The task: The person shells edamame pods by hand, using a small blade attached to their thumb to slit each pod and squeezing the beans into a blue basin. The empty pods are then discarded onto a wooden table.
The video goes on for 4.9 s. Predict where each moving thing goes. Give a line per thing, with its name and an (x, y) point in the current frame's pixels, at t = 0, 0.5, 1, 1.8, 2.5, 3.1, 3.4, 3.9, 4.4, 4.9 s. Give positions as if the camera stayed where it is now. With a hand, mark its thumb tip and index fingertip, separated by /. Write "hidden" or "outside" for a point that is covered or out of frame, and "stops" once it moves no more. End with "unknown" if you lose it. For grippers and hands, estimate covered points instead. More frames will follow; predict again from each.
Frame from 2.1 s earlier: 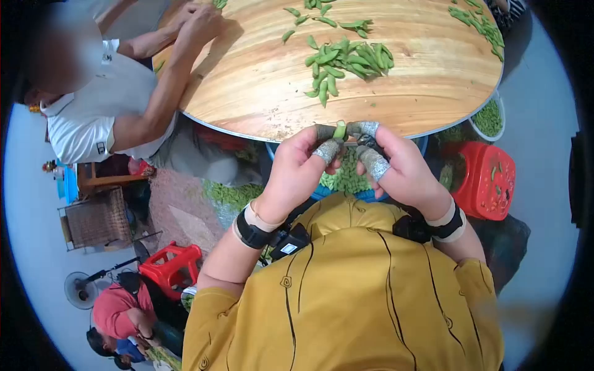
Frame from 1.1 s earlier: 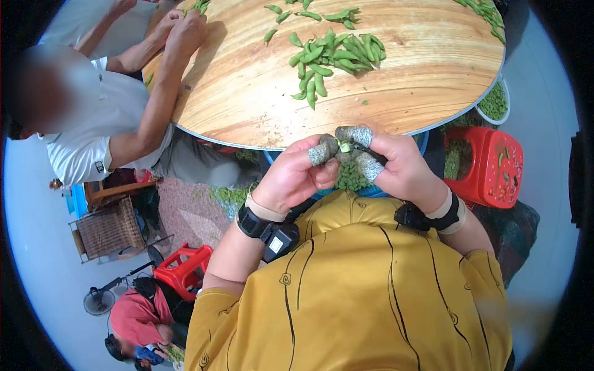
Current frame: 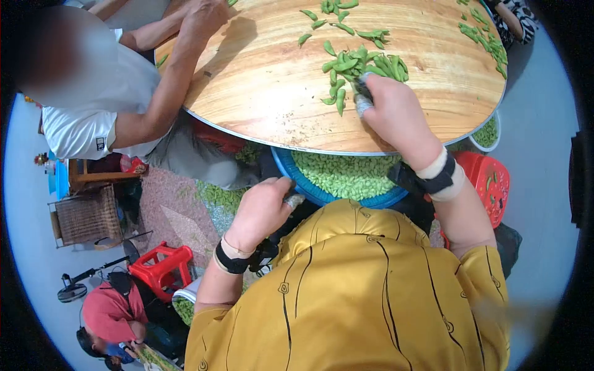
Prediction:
green edamame pod: (364, 117) (371, 141) (364, 125) (378, 154) (363, 147) (368, 167) (364, 187) (359, 189) (349, 175) (294, 188)
left hand: (296, 200)/(283, 191) (360, 131)/(376, 143) (369, 137)/(374, 129) (380, 164)/(381, 161) (364, 151)/(374, 159) (360, 195)/(369, 191) (363, 183)/(363, 184) (359, 199)/(365, 203) (339, 187)/(341, 195) (285, 196)/(286, 190)
right hand: (365, 98)/(369, 92) (390, 133)/(383, 124) (395, 134)/(384, 121) (410, 159)/(388, 143) (392, 169)/(376, 156) (390, 189)/(398, 166) (382, 184)/(390, 171) (374, 186)/(373, 184) (361, 177)/(360, 168) (360, 150)/(367, 140)

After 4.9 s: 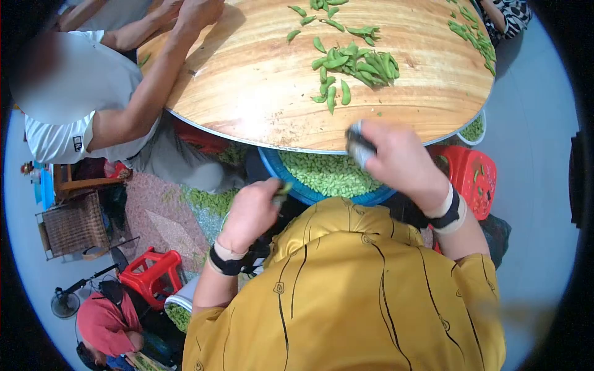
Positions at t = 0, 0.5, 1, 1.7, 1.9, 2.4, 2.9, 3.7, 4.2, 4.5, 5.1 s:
green edamame pod: (345, 92) (353, 108) (363, 139) (377, 152) (371, 148) (365, 153) (346, 156) hidden hidden hidden hidden
green edamame pod: (331, 99) (331, 99) (331, 99) (331, 99) (331, 99) (331, 99) (331, 99) (331, 99) (331, 99) (338, 90) (352, 102)
left hand: (275, 199)/(276, 193) (303, 169)/(295, 167) (355, 152)/(363, 152) (372, 160)/(378, 164) (375, 161)/(376, 158) (366, 152)/(373, 157) (334, 172)/(345, 162) (263, 201)/(263, 190) (329, 156)/(337, 146) (325, 154)/(333, 145) (341, 139)/(351, 133)
right hand: (354, 149)/(361, 139) (367, 119)/(371, 99) (389, 158)/(384, 133) (399, 155)/(379, 146) (391, 157)/(372, 146) (389, 166)/(374, 151) (385, 167)/(388, 151) (352, 127)/(358, 114) (350, 116)/(359, 104) (351, 109)/(358, 98) (365, 120)/(373, 106)

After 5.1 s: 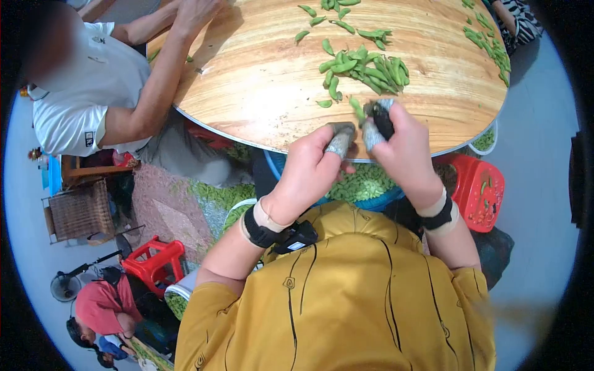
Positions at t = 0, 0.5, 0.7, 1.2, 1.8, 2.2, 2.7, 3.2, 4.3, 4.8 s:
green edamame pod: (357, 109) (367, 133) (375, 141) (386, 157) (382, 162) (367, 171) hidden hidden hidden hidden
green edamame pod: (333, 88) (333, 88) (333, 88) (333, 88) (333, 88) (333, 88) (333, 88) hidden (484, 195) (476, 192)
left hand: (343, 147)/(355, 141) (359, 148)/(366, 143) (365, 155)/(372, 147) (376, 169)/(380, 168) (378, 166)/(383, 170) (354, 184)/(358, 186) (365, 206)/(360, 205) (284, 208)/(274, 200) (464, 194)/(474, 171) (476, 201)/(477, 204)
right hand: (369, 129)/(378, 115) (388, 165)/(371, 135) (394, 166)/(375, 136) (400, 166)/(381, 155) (403, 178)/(387, 163) (386, 186)/(394, 172) (381, 195)/(375, 192) (338, 101)/(345, 94) (490, 202)/(485, 202) (481, 211)/(487, 198)

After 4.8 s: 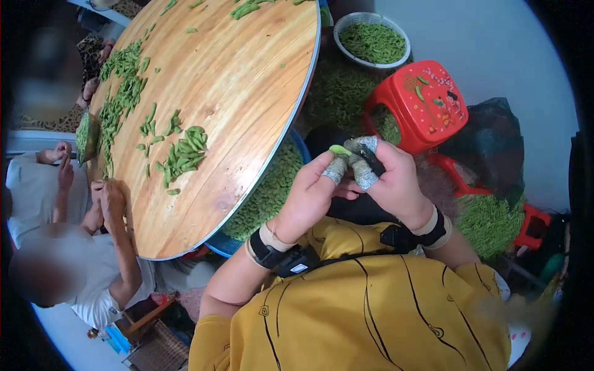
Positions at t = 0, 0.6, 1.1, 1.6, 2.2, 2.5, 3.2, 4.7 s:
green edamame pod: (340, 150) (268, 177) (254, 204) (231, 226) (228, 230) (234, 236) (234, 238) hidden
small green edamame pod: (174, 192) (174, 192) (174, 192) (174, 192) (174, 192) (174, 192) (174, 192) (206, 216)
left hand: (339, 165)/(355, 158) (272, 188)/(281, 185) (252, 223)/(259, 216) (225, 243)/(233, 242) (228, 247)/(223, 243) (230, 246)/(238, 248) (232, 255)/(237, 249) (197, 235)/(202, 228)
right hand: (356, 167)/(352, 146) (309, 192)/(304, 170) (268, 222)/(249, 206) (235, 230)/(227, 230) (240, 239)/(227, 240) (245, 244)/(237, 239) (248, 245)/(239, 235) (199, 233)/(189, 219)

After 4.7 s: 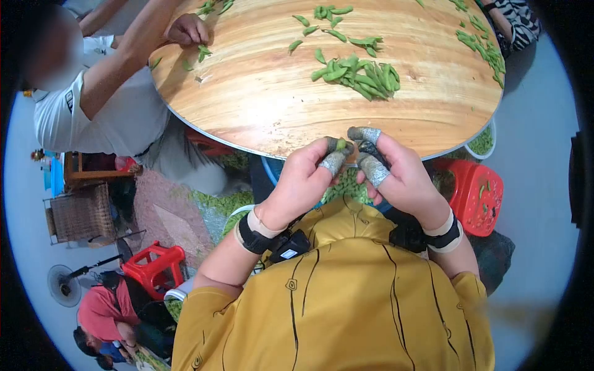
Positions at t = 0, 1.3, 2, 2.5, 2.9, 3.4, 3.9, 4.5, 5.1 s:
small green edamame pod: (341, 145) (350, 152) (351, 159) (348, 161) (346, 165) (347, 183) (345, 174) hidden hidden
left hand: (339, 158)/(348, 156) (349, 165)/(352, 171) (345, 163)/(354, 174) (339, 174)/(337, 167) (343, 181)/(348, 184) (342, 191)/(342, 188) (337, 187)/(346, 184) (342, 178)/(347, 183) (347, 177)/(354, 189)
right hand: (364, 164)/(352, 138) (371, 171)/(351, 152) (366, 169)/(349, 163) (368, 172)/(352, 168) (369, 178)/(352, 170) (359, 184)/(361, 174) (358, 183)/(355, 172) (358, 177)/(352, 166) (361, 185)/(357, 182)

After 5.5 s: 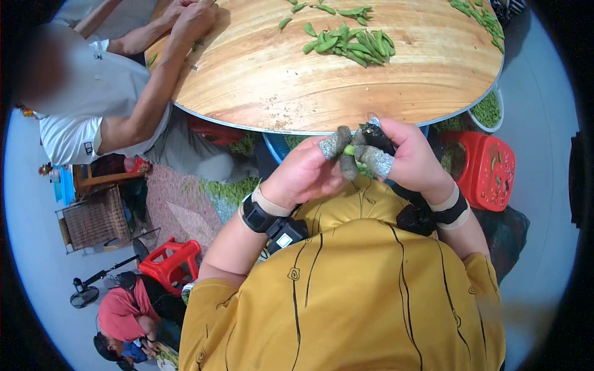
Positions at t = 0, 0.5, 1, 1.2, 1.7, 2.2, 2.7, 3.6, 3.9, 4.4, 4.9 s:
small green edamame pod: (349, 150) (357, 146) (341, 121) (344, 123) (348, 122) (344, 118) (341, 114) (343, 122) (343, 129) hidden hidden
left hand: (338, 129)/(354, 156) (351, 154)/(358, 158) (326, 130)/(338, 144) (323, 132)/(336, 147) (331, 134)/(341, 148) (342, 153)/(345, 149) (331, 137)/(341, 132) (322, 129)/(337, 137) (321, 126)/(332, 144) (337, 145)/(359, 153) (346, 152)/(359, 156)
right hand: (361, 158)/(360, 149) (372, 133)/(368, 134) (364, 129)/(357, 133) (354, 135)/(347, 134) (351, 134)/(348, 135) (354, 126)/(355, 134) (357, 139)/(342, 121) (357, 144)/(344, 127) (365, 134)/(359, 123) (359, 162)/(361, 142) (361, 162)/(358, 140)

